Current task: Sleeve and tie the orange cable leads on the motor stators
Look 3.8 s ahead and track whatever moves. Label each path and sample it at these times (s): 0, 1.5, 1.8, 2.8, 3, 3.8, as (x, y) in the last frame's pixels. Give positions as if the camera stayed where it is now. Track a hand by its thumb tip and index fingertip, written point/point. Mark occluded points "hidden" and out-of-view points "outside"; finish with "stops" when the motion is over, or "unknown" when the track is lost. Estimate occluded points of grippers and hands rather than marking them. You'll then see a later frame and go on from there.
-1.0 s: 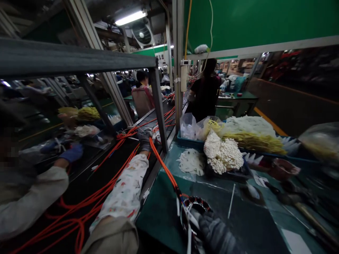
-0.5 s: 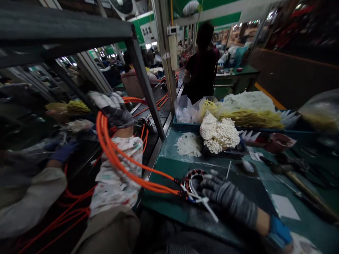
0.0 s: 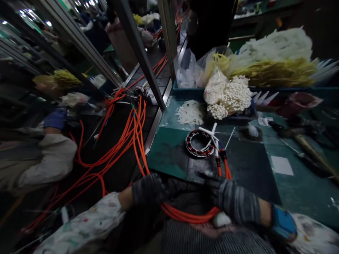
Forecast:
motor stator with orange cable leads: (200, 143) (194, 157) (195, 156) (194, 155) (197, 155) (192, 153)
left hand: (165, 196)/(159, 198) (180, 144)/(181, 134) (182, 164)/(189, 160) (184, 159)/(192, 159) (182, 158)/(196, 156) (176, 157)/(186, 159)
right hand: (205, 220)/(209, 212) (191, 131)/(192, 133) (202, 145)/(196, 141) (304, 179)/(294, 169) unknown

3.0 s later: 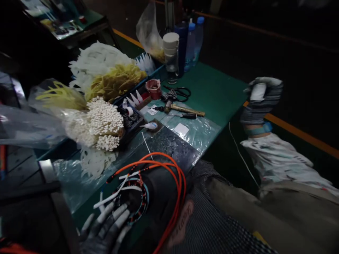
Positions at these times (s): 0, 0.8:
right hand: (260, 88)/(251, 82) (153, 155)/(149, 155)

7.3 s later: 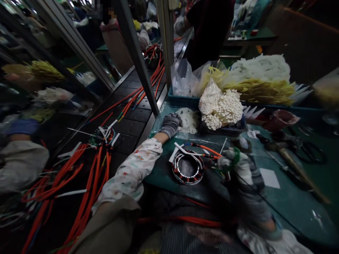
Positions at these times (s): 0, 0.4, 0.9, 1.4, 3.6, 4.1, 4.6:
motor stator with orange cable leads: (188, 167) (188, 167) (187, 165) (187, 166) (204, 179) (211, 177) (194, 166)
green curved circuit board: (229, 162) (228, 159) (200, 170) (183, 174) hidden hidden (198, 184)
left hand: (180, 129)/(181, 126) (185, 156)/(191, 153) (194, 194)/(193, 178) (189, 183)/(186, 152) (206, 202)/(198, 176) (211, 196)/(214, 167) (196, 181)/(191, 147)
right hand: (234, 159)/(224, 149) (231, 157)/(223, 154) (202, 171)/(197, 162) (186, 180)/(182, 175) (215, 196)/(233, 174) unknown

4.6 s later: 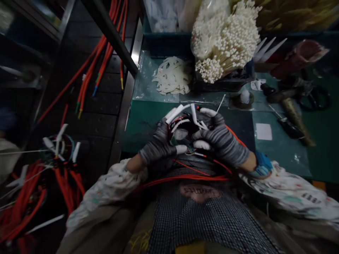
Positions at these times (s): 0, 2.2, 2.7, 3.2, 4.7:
motor stator with orange cable leads: (185, 133) (180, 127) (179, 128) (177, 126) (179, 127)
green curved circuit board: (190, 150) (187, 136) (187, 137) hidden (188, 135)
left hand: (187, 147)/(180, 110) (186, 143)/(184, 141) (186, 144)/(184, 141) (185, 142)/(182, 142) (179, 142)/(181, 140)

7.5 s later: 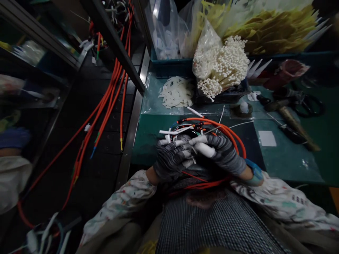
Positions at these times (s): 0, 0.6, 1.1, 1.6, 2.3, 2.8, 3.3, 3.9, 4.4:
motor stator with orange cable leads: (188, 141) (187, 139) (187, 140) (187, 139) (188, 139) (187, 137) (192, 148) (194, 154) (206, 149)
green curved circuit board: hidden hidden (198, 135) (198, 143) (198, 145) (194, 146) (203, 154) (203, 165) (213, 159)
small white glue bottle: (244, 107) (244, 107) (244, 107) (244, 107) (253, 103) (251, 100) (208, 168) (211, 176) (227, 170)
white zip tie: (211, 131) (210, 130) (211, 130) (210, 129) (215, 126) (213, 131) (224, 161) (236, 173) hidden
white zip tie: (193, 159) (206, 163) hidden hidden (194, 159) (185, 156) (196, 181) (203, 188) (211, 183)
left hand: (192, 158)/(189, 154) (192, 158)/(193, 150) (193, 157)/(188, 153) (190, 156)/(190, 154) (172, 145)/(176, 132) (188, 135)/(187, 124) (182, 145)/(183, 131) (187, 170)/(191, 158) (202, 160)/(209, 146)
right hand: (194, 146)/(185, 145) (195, 150)/(187, 151) (191, 152)/(188, 149) (194, 165)/(191, 164) (240, 108)/(248, 102) (248, 101)/(250, 100) (202, 175)/(197, 161) (205, 177)/(198, 173) (220, 169)/(214, 164)

